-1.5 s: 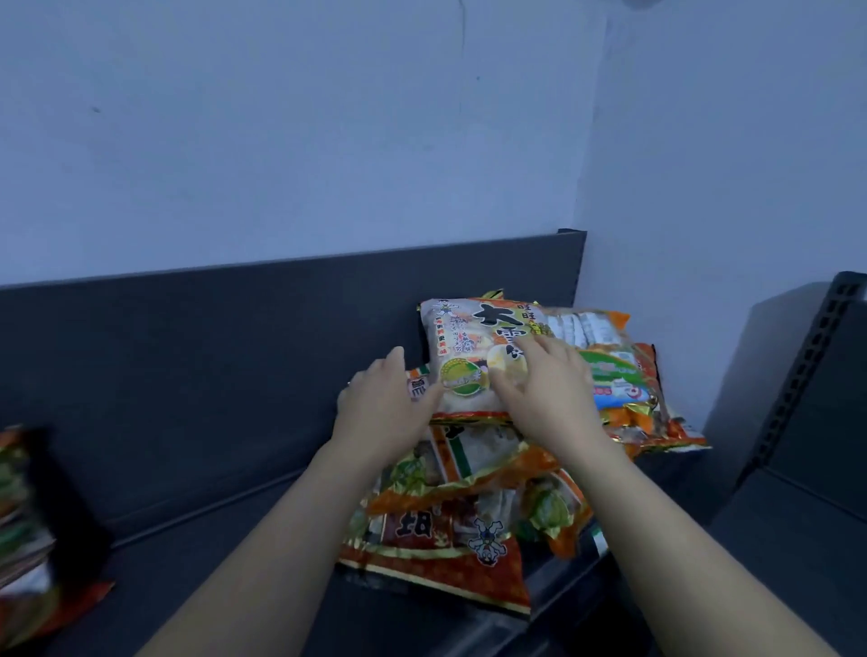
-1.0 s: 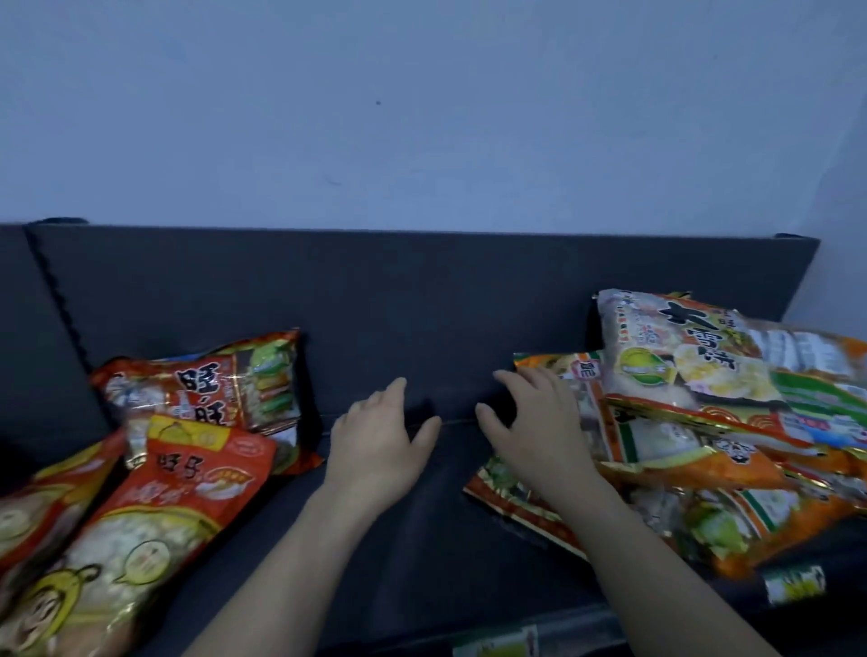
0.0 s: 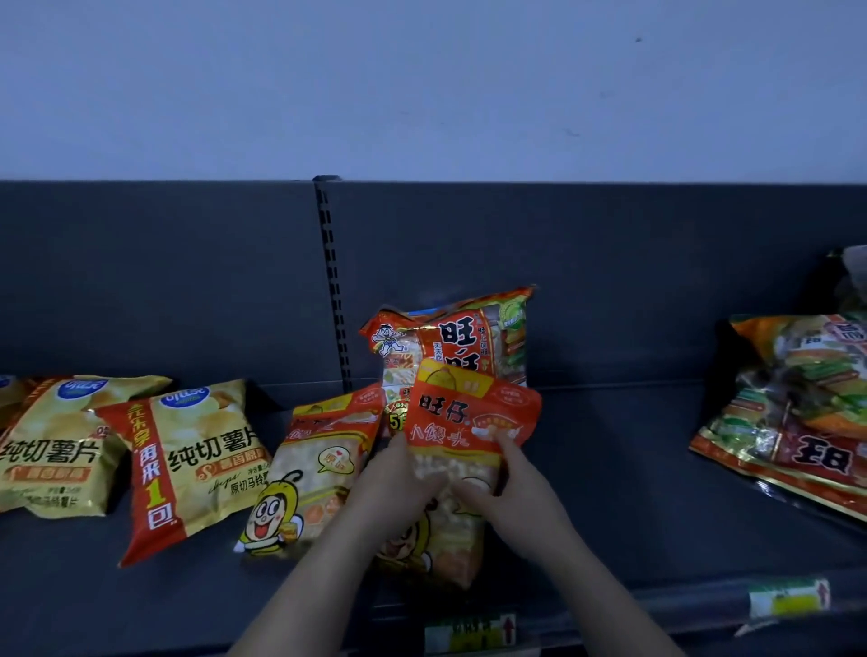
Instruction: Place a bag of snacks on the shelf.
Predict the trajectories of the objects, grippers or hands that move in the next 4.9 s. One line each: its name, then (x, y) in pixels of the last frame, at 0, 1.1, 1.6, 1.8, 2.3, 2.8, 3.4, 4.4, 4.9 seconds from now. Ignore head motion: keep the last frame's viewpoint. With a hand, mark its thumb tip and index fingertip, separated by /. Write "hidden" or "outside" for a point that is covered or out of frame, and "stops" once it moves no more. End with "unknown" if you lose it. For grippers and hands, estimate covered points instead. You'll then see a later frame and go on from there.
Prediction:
red and yellow Wangzai mini bun bag: (450, 471) (314, 459) (300, 427) (235, 398) (60, 444) (74, 460) (75, 444) (74, 494) (120, 481)
red and yellow Wangzai mini bun bag: (314, 474) hidden hidden hidden (169, 377) (165, 389) (153, 396) (154, 412) (154, 412)
left hand: (448, 470)/(422, 440) (298, 444)/(285, 473) (268, 406)/(285, 433) (187, 373)/(202, 406) outside/(7, 444) outside outside outside (20, 486)/(12, 446)
right hand: (452, 477)/(484, 418) (327, 444)/(341, 423) (317, 410)/(329, 382) (244, 383)/(256, 353) (33, 432)/(118, 381) (27, 461)/(113, 404) outside/(80, 401) outside/(68, 433) (28, 487)/(92, 413)

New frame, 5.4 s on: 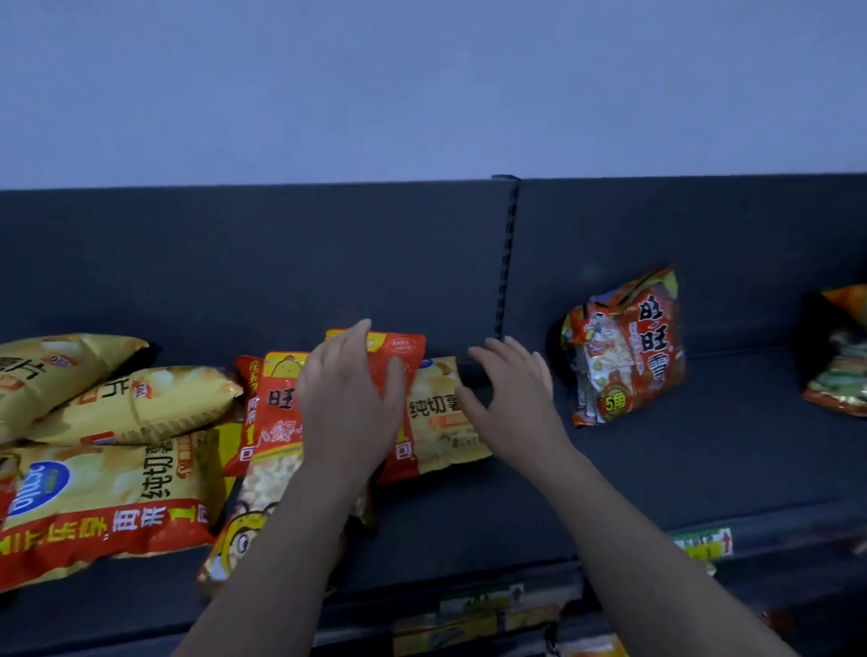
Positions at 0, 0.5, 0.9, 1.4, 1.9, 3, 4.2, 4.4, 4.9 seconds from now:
red Want Want snow cracker bag: (626, 348) (626, 348) (631, 340) (640, 340) (660, 333) (669, 309) outside stops
left hand: (393, 356)/(365, 325) (596, 373)/(558, 340) (638, 373)/(579, 333) (629, 348)/(564, 320) (569, 278)/(567, 298) (597, 356)/(547, 316) outside outside outside
right hand: (457, 380)/(468, 340) (675, 387)/(685, 363) (699, 348)/(714, 316) (664, 351)/(672, 321) (680, 272)/(677, 267) (656, 343)/(665, 315) outside outside outside

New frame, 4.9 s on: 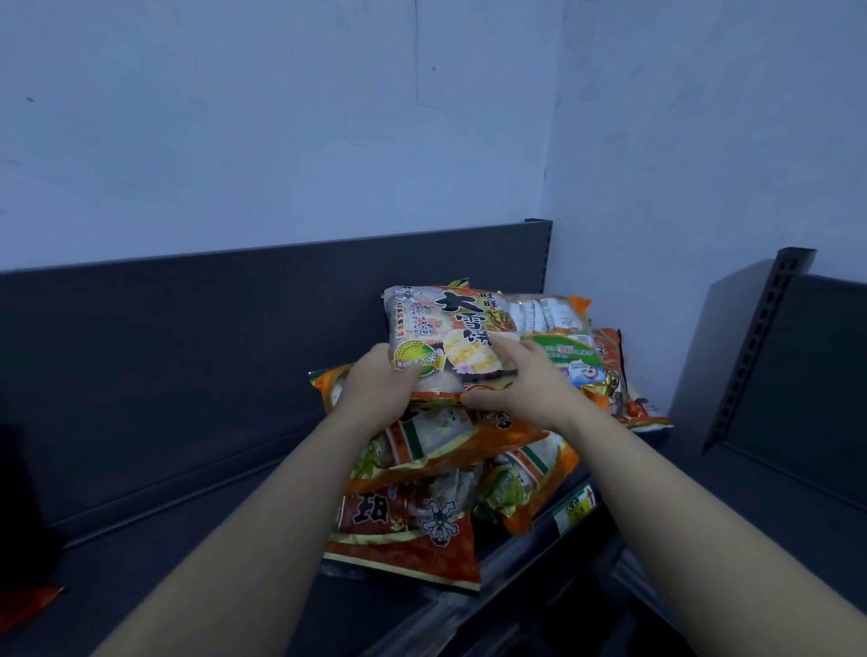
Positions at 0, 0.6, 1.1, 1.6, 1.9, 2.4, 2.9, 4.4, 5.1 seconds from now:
white big snow cracker bag: (450, 339) (487, 321) (477, 342) (477, 342) (477, 342) (477, 342) (477, 342) (434, 374) (419, 385)
orange and white Want Want senbei bag: (420, 433) (420, 433) (408, 409) (405, 408) (398, 402) (351, 403) (299, 435) (242, 397) (224, 407)
left hand: (416, 357)/(406, 362) (445, 344)/(436, 325) (396, 414)/(349, 396) (384, 440)/(372, 440) (366, 433)/(354, 417) (313, 431)/(297, 401) (225, 462)/(225, 406) (172, 320)/(215, 303) (174, 332)/(217, 307)
right hand: (460, 394)/(490, 332) (506, 364)/(519, 337) (477, 394)/(498, 388) (464, 414)/(495, 374) (450, 418)/(476, 374) (405, 428)/(438, 373) (390, 448)/(412, 405) (379, 423)/(412, 364) (227, 375)/(250, 259)

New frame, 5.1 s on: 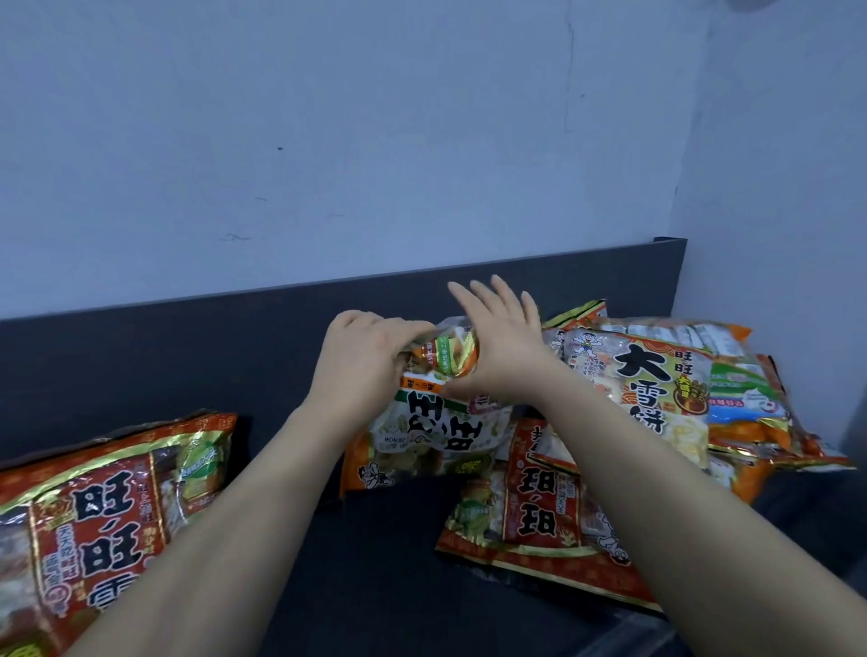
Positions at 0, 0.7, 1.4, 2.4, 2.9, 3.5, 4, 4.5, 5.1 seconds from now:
white big snow cracker bag: (634, 400) (634, 400) (634, 400) (630, 410) (634, 413) (615, 383) (572, 418) (562, 446) (562, 446)
orange and white Want Want senbei bag: (427, 413) (369, 401) (385, 444) stops
red Want Want snow cracker bag: (542, 512) (542, 512) (542, 512) (551, 518) (555, 519) (524, 549) (528, 557) (535, 543) (392, 480)
left hand: (396, 344)/(431, 323) (353, 410)/(255, 403) (344, 471)/(290, 456) (494, 498)/(454, 493) (504, 482)/(474, 476) (457, 454)/(447, 474) (481, 437)/(484, 442) (502, 434)/(511, 434) (354, 538)/(192, 541)
right hand: (437, 384)/(454, 280) (412, 380)/(439, 386) (422, 450)/(440, 405) (597, 466)/(633, 411) (639, 452)/(695, 392) (620, 418)/(674, 361) (588, 424)/(618, 382) (532, 456)/(525, 385) (452, 409)/(449, 408)

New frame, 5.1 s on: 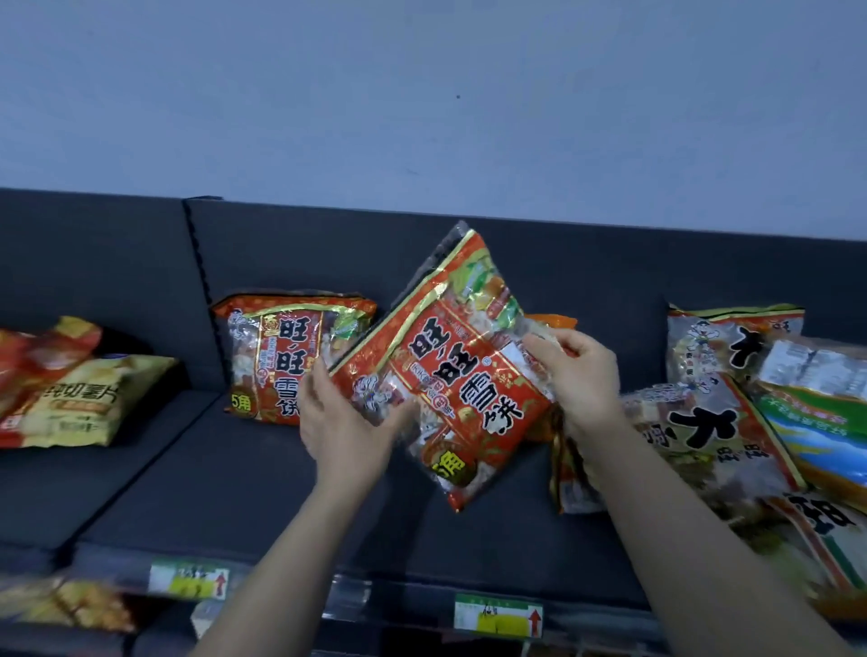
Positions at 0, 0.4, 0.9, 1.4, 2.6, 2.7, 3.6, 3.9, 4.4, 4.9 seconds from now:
white big snow cracker bag: (684, 440) (684, 440) (684, 440) (684, 440) (684, 440) (684, 440) (634, 446) (632, 448) (639, 454) (665, 463)
red Want Want snow cracker bag: (450, 368) (363, 413) (283, 369) (273, 381) (265, 382) stops
orange and white Want Want senbei bag: (816, 413) (816, 413) (816, 413) (816, 413) (816, 413) (816, 413) outside outside outside outside
left hand: (414, 401)/(322, 357) (333, 425)/(281, 391) (238, 385)/(206, 357) (232, 419)/(199, 383) (299, 416)/(294, 377) (336, 421)/(332, 384) (777, 451)/(732, 396) (794, 451)/(739, 409) (805, 456)/(742, 390) (839, 335)/(813, 303)
right hand: (524, 338)/(524, 339) (436, 428)/(433, 447) (323, 417)/(334, 399) (333, 416)/(338, 414) (387, 431)/(417, 408) (418, 443)/(448, 421) outside outside outside outside

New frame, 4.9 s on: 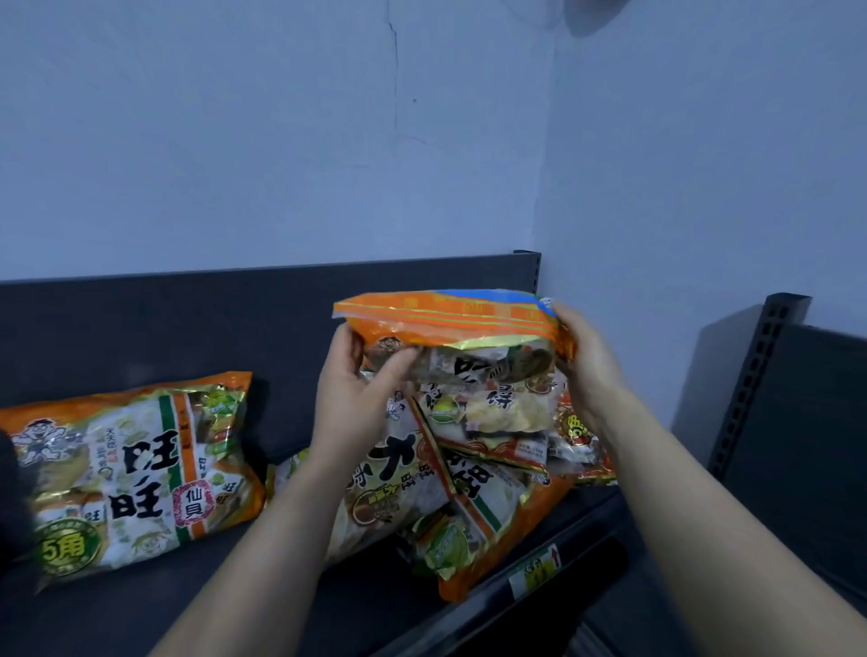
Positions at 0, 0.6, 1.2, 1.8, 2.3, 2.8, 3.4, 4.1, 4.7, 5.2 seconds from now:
orange and white Want Want senbei bag: (135, 474) (135, 474) (135, 474) (135, 474) (145, 407) (124, 403) (120, 403) (89, 403) stops
orange and white Want Want senbei bag: (450, 339) (215, 446) (44, 538) (81, 532) (81, 532) (81, 532) (81, 532) (64, 516) (94, 522) (81, 522)
left hand: (410, 348)/(391, 324) (204, 413)/(173, 413) (58, 602)/outside (6, 419)/outside (25, 398)/(38, 400) outside outside (39, 493)/outside (83, 612)/outside (130, 566)/(91, 514)
right hand: (548, 302)/(527, 311) (301, 429)/(342, 378) (134, 588)/(207, 463) (211, 382)/(241, 351) (256, 378)/(245, 384) (230, 361)/(228, 368) (223, 346)/(237, 362) (207, 371)/(204, 408) (172, 548)/(237, 480) (266, 503)/(295, 455)

